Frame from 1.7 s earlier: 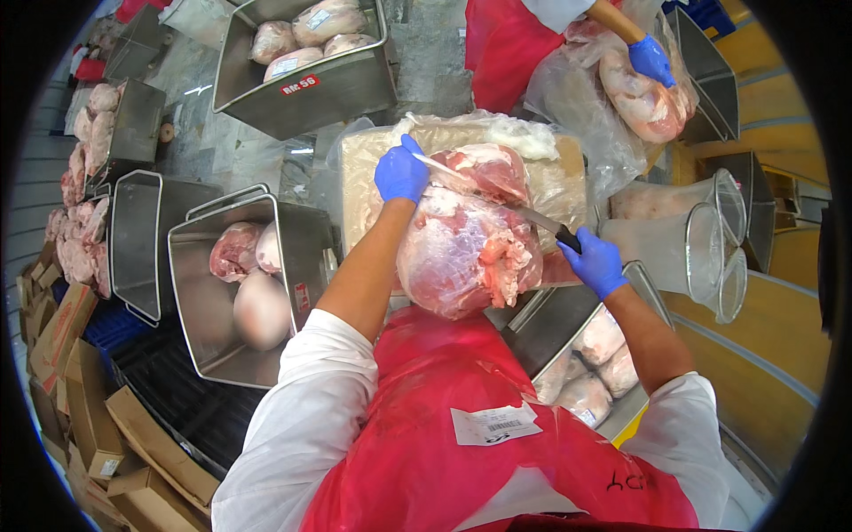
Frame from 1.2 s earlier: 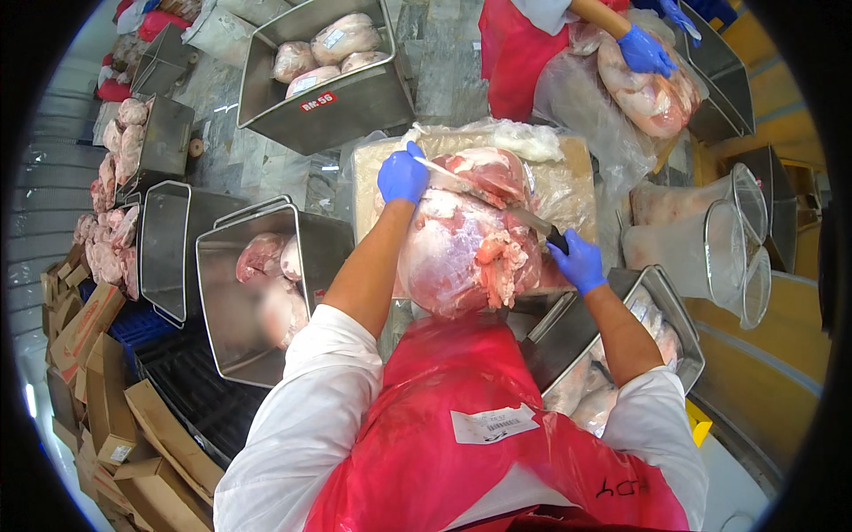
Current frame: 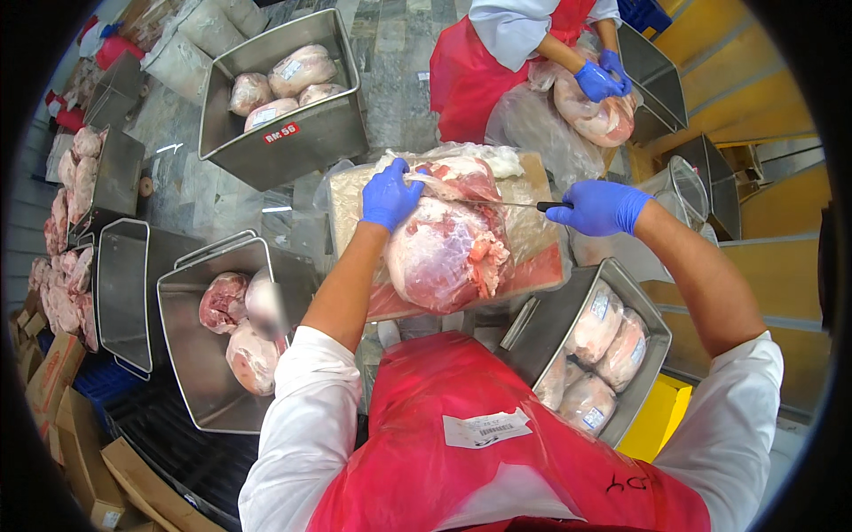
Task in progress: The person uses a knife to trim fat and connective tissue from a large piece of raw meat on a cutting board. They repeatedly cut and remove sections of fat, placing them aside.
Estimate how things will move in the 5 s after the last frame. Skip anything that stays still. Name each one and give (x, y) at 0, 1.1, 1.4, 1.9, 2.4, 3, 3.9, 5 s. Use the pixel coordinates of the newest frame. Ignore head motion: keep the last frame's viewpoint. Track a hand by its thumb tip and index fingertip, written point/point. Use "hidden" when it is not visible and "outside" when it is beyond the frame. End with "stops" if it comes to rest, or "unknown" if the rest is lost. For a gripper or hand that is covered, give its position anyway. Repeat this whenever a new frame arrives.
black-handled knife: (519, 205) (485, 239) (481, 233) (533, 269) (542, 284) (529, 270) (534, 286) (539, 234)
large piece of raw meat: (447, 237) (437, 247) (426, 245) (444, 234) (450, 231) (444, 230) stops
left hand: (422, 176)/(405, 178) (392, 155)/(386, 171) (386, 165)/(380, 170) (457, 242)/(436, 233) (475, 231)/(463, 228) (469, 238)/(457, 223) (477, 248)/(473, 244) (461, 244)/(460, 238)
right hand: (550, 217)/(571, 218) (511, 259)/(516, 255) (508, 253)/(512, 250) (555, 304)/(562, 296) (559, 321)/(566, 315) (556, 318)/(561, 302) (554, 333)/(551, 301) (569, 252)/(556, 239)

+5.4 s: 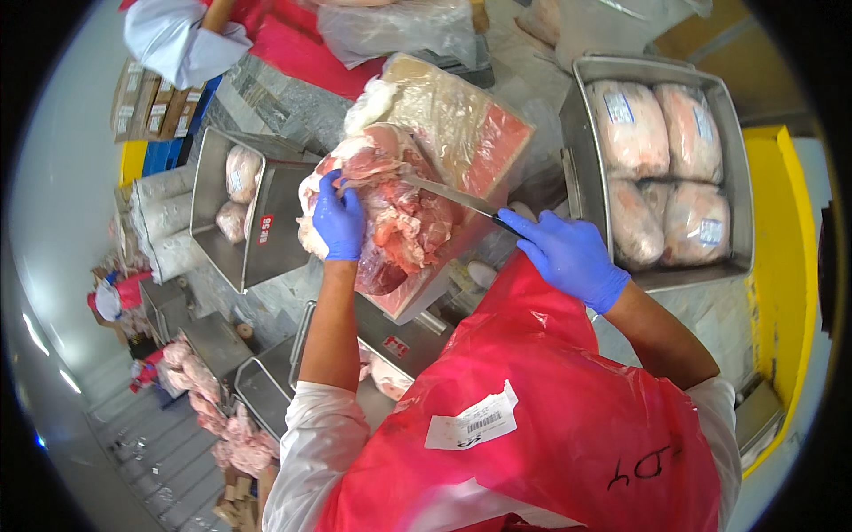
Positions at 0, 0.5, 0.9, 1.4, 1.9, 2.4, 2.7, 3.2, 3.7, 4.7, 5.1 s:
black-handled knife: (473, 203) (482, 210) (466, 200) (426, 159) (463, 211) (455, 205) (464, 180) (448, 191) (459, 200) (466, 202) (470, 204)
large piece of raw meat: (383, 207) (382, 209) (384, 209) (390, 210) (391, 213) (388, 210) (392, 211) (396, 219) (392, 216) (380, 211) (372, 212)
left hand: (345, 187)/(338, 174) (330, 171)/(313, 162) (329, 159)/(315, 159) (347, 160)/(326, 156) (339, 160)/(327, 157) (329, 159)/(320, 160) (340, 158)/(330, 157) (344, 166)/(338, 166) (328, 167)/(326, 170) (320, 177)/(315, 172) (380, 188)/(364, 180)
right hand: (524, 246)/(507, 216) (527, 252)/(515, 225) (516, 239)/(503, 215) (462, 159)/(446, 151) (494, 256)/(483, 228) (489, 250)/(480, 226) (519, 207)/(493, 187) (494, 225)/(471, 194) (492, 247)/(484, 220) (514, 243)/(499, 216) (529, 247)/(509, 216)

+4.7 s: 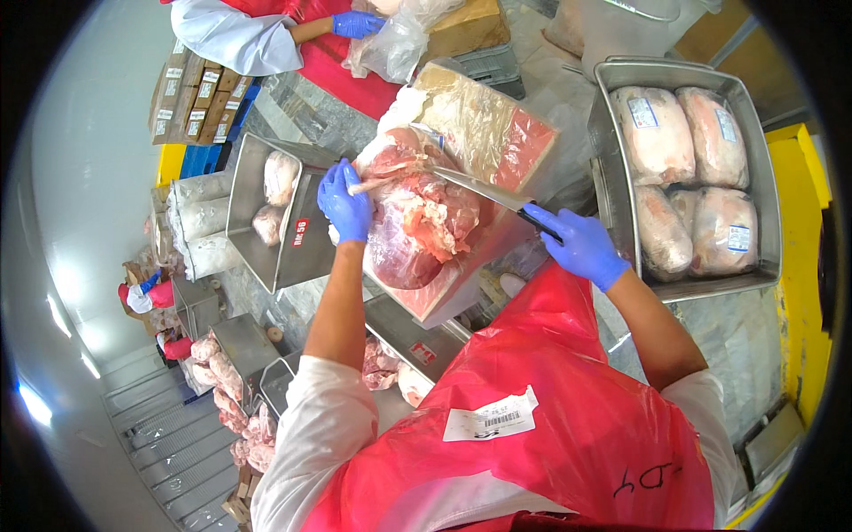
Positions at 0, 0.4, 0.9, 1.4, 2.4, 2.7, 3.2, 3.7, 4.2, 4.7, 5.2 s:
black-handled knife: (495, 196) (498, 194) (501, 194) (475, 163) (404, 147) (468, 159) (473, 181) (476, 192) (477, 199) (482, 201) (500, 201)
left hand: (354, 171)/(351, 167) (412, 183)/(397, 176) (405, 171)/(406, 172) (405, 168)/(409, 169) (366, 165)/(372, 161) (365, 161)/(371, 156) (357, 169)/(360, 157) (351, 166)/(359, 161) (345, 161)/(357, 163) (342, 157)/(359, 159) (389, 203)/(383, 200)
right hand: (543, 238)/(527, 210) (556, 238)/(536, 207) (556, 237)/(539, 207) (520, 185)/(497, 166) (440, 142)/(422, 141) (519, 180)/(490, 156) (516, 210)/(500, 186) (511, 220)/(501, 199) (508, 230)/(500, 208) (517, 233)/(505, 207) (552, 240)/(538, 208)

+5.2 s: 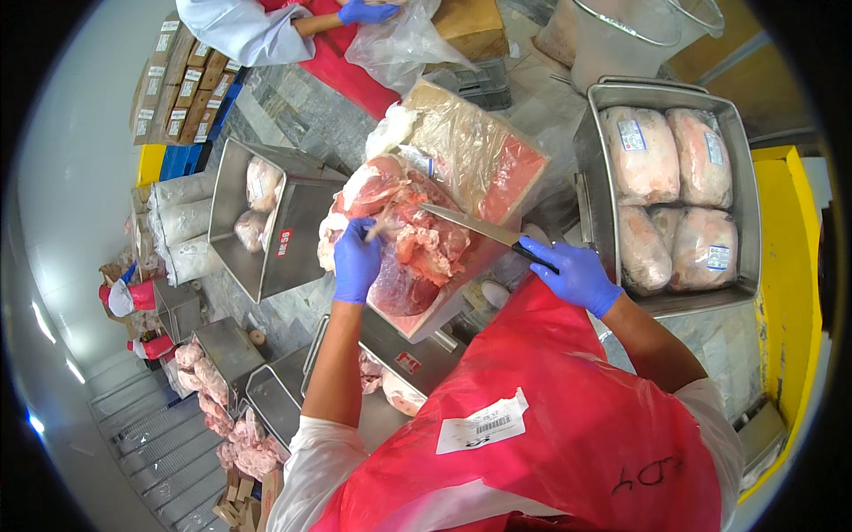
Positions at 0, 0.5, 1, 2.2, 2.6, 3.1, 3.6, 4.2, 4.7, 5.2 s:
black-handled knife: (489, 231) (508, 223) (501, 213) (498, 261) (464, 266) (416, 273) (385, 226) (399, 176) (449, 215) (467, 234)
large piece of raw meat: (397, 231) (395, 229) (392, 235) (393, 241) (386, 235) (387, 227) (382, 227) (379, 229) (385, 232) (402, 225)
left hand: (378, 228)/(372, 225) (406, 193)/(412, 205) (419, 202)/(418, 207) (402, 235)/(398, 231) (410, 226)/(407, 223) (418, 225)/(416, 217) (422, 237)/(420, 232) (415, 251)/(409, 245) (397, 232)/(396, 228) (346, 183)/(335, 170)
right hand: (537, 269)/(524, 240) (551, 265)/(543, 234) (551, 250)/(539, 219) (548, 291)/(532, 256) (512, 302)/(488, 270) (445, 308)/(435, 277) (395, 217)/(408, 212) (403, 138)/(407, 143) (502, 224)/(481, 204) (513, 263)/(501, 239)

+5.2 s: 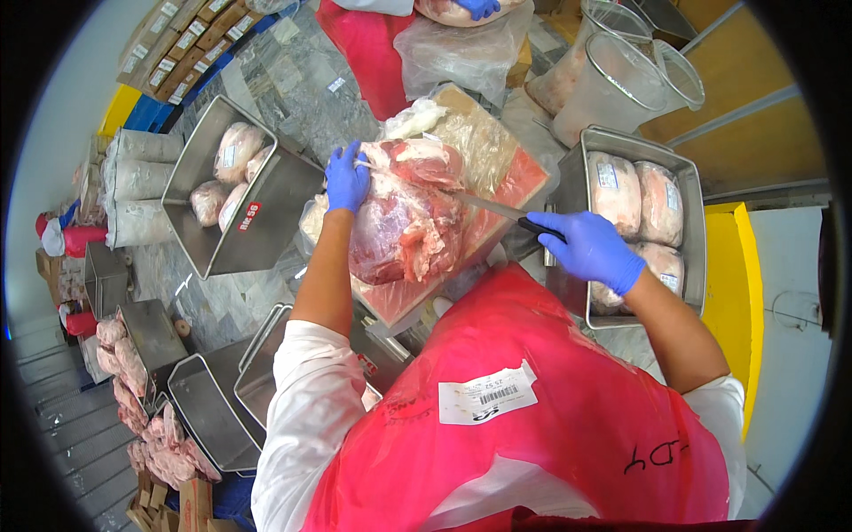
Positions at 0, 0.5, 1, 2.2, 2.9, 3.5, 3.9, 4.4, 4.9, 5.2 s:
black-handled knife: (507, 211) (498, 214) (485, 222) (484, 219) (502, 209) (490, 214) (476, 216) (487, 230) (498, 235) (497, 241)
left hand: (363, 154)/(353, 140) (362, 166)/(355, 152) (349, 162)/(340, 151) (348, 155)/(341, 148) (359, 155)/(349, 148) (348, 161)/(339, 159) (347, 155)/(336, 155) (382, 188)/(375, 185) (407, 192)/(404, 192) (399, 190)/(395, 194)
right hand: (547, 241)/(536, 221) (530, 248)/(518, 220) (513, 264)/(511, 240) (509, 245)/(508, 225) (535, 232)/(522, 213) (516, 241)/(515, 217) (506, 239)/(503, 216) (522, 262)/(522, 238) (527, 272)/(530, 248) (527, 278)/(530, 253)

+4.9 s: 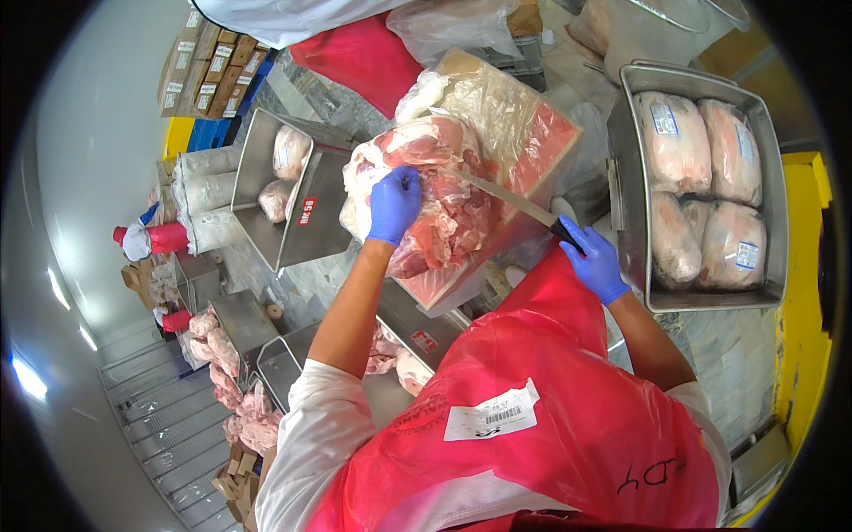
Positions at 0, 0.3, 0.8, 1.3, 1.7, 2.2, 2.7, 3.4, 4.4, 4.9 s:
black-handled knife: (526, 206) (524, 214) (495, 197) (473, 177) (509, 178) (513, 186) (494, 172) (519, 166) (520, 175) (524, 171)
large piece of raw meat: (422, 196) (421, 194) (418, 193) (413, 195) (406, 197) (408, 197) (424, 189) (425, 194) (444, 201) (435, 197)
left hand: (415, 177)/(414, 177) (408, 176)/(408, 180) (412, 179)/(412, 184) (420, 177)/(421, 180) (412, 178)/(412, 178) (405, 175)/(404, 174) (364, 146)/(353, 139) (361, 153)/(357, 143) (380, 160)/(379, 149) (370, 157)/(367, 148)
right hand: (564, 246)/(564, 218) (565, 253)/(564, 224) (539, 232)/(540, 207) (514, 200)/(527, 185) (543, 204)/(553, 190) (551, 213)/(559, 196) (540, 186)/(540, 171) (550, 193)/(556, 177) (567, 202)/(573, 186) (561, 196)/(566, 187)

